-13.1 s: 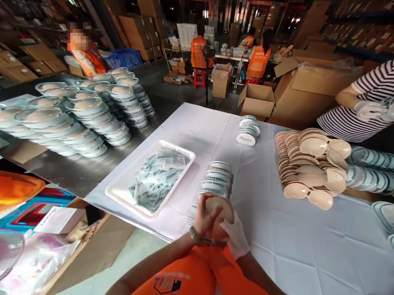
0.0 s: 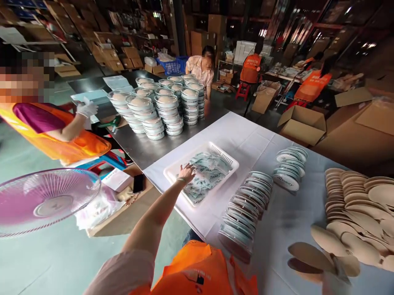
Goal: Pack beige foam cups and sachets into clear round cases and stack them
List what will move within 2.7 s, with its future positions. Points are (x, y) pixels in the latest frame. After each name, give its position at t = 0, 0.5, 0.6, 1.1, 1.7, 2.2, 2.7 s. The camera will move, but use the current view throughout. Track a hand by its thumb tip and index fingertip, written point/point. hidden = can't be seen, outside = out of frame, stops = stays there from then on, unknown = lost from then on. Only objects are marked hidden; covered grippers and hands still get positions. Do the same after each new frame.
beige foam cup pair: (292, 238) (243, 223) (241, 223) (231, 224) (279, 238) hidden hidden
printed sachet: hidden (194, 188) (212, 205) hidden hidden hidden hidden
left hand: (195, 174)/(197, 171) (195, 180)/(191, 179) (201, 198)/(199, 192) (223, 218)/(214, 208) (241, 240)/(236, 233) (234, 247)/(226, 223) (232, 241)/(226, 215)

